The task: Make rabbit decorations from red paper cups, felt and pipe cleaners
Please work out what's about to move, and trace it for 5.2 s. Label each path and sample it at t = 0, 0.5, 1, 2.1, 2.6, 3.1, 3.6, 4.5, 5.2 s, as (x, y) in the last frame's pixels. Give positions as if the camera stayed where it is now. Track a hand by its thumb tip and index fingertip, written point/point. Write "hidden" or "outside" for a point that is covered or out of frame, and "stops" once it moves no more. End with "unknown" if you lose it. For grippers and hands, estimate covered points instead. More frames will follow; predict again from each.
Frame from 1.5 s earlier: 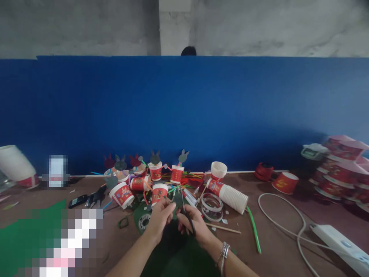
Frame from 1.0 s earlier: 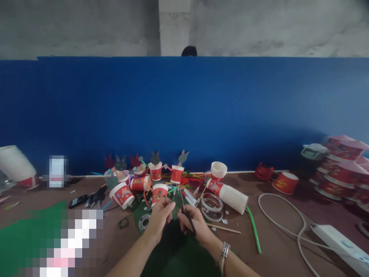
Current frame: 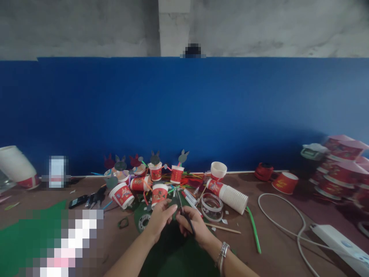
left hand: (178, 205)/(175, 205) (177, 202)/(174, 210) (178, 203)/(176, 208) (176, 202)/(172, 211) (175, 202)/(172, 210) (174, 199)/(168, 209) (173, 199)/(169, 209) (178, 201)/(175, 207) (177, 202)/(175, 208)

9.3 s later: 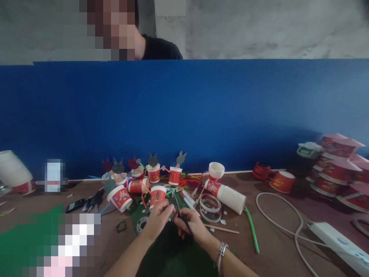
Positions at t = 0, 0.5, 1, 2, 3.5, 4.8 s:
right hand: (172, 221)/(175, 222) (172, 221)/(176, 223) (171, 222)/(176, 224) (171, 221)/(175, 223) (171, 223)/(174, 224) (173, 219)/(177, 200)

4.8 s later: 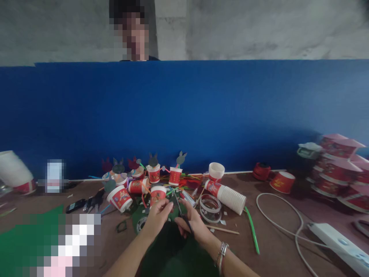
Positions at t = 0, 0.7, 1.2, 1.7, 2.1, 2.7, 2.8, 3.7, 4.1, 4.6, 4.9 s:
black-handled scissors: (180, 214) (181, 215) (181, 215) (180, 215) (180, 215) (180, 216) (180, 216) (179, 217) (179, 216) (191, 206) (189, 208)
left hand: (173, 202)/(171, 212) (173, 203)/(169, 212) (173, 202)/(168, 212) (172, 201)/(170, 210) (172, 202)/(169, 212) (172, 202)/(169, 212) (172, 202)/(169, 212) (172, 203)/(170, 211) (172, 203)/(167, 213) (174, 205)/(177, 206) (178, 209)/(181, 207)
right hand: (173, 219)/(177, 201) (172, 220)/(175, 204) (173, 222)/(174, 206) (173, 221)/(174, 207) (173, 222)/(173, 206) (172, 223)/(173, 207) (172, 223)/(173, 208) (172, 223)/(172, 208) (173, 226)/(173, 210) (180, 207)/(186, 194) (179, 210)/(184, 193)

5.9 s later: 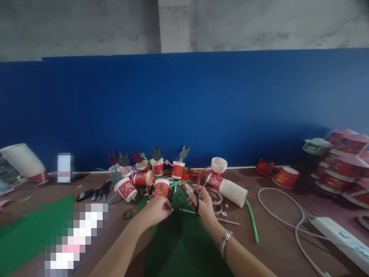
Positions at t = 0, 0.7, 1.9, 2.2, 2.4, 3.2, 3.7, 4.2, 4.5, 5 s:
black-handled scissors: (198, 200) (194, 207) hidden hidden hidden hidden hidden hidden hidden hidden
red paper cup with orange and green arms: (161, 189) (161, 189) (161, 189) (161, 189) (161, 189) (161, 189) (163, 190) (164, 188) (164, 186) (167, 198)
left hand: (169, 212)/(171, 210) (185, 244)/(183, 226) (173, 230)/(178, 227) (173, 227)/(176, 230) (172, 226)/(177, 228) (161, 214)/(168, 203) (161, 209)/(156, 193) (162, 206)/(162, 200) (159, 203)/(159, 203) (165, 209)/(157, 200)
right hand: (189, 191)/(193, 187) (187, 213)/(193, 204) (187, 207)/(180, 198) (180, 216)/(177, 203) (182, 211)/(180, 200) (179, 219)/(174, 213) (179, 215)/(172, 202) (176, 222)/(169, 200) (177, 226)/(167, 206) (173, 221)/(172, 204)

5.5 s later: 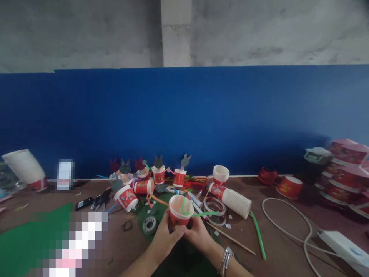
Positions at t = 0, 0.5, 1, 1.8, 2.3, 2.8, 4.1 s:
red paper cup with orange and green arms: (180, 211) (179, 211) (183, 215) (169, 204) (172, 200) (169, 196) (168, 197)
thin white tape roll: (215, 206) (215, 206) (215, 206) (214, 207) (214, 207) (199, 200) (187, 205)
left hand: (183, 226)/(180, 207) (187, 222)/(179, 204) (191, 230)/(184, 208) (173, 206)/(164, 199) (166, 209)/(154, 196) (175, 217)/(178, 201) (176, 215)/(178, 217)
right hand: (176, 226)/(176, 209) (197, 196)/(196, 188) (188, 210)/(189, 212) (204, 200)/(199, 201) (215, 203)/(213, 210) (200, 200)/(200, 205) (186, 216)/(182, 218)

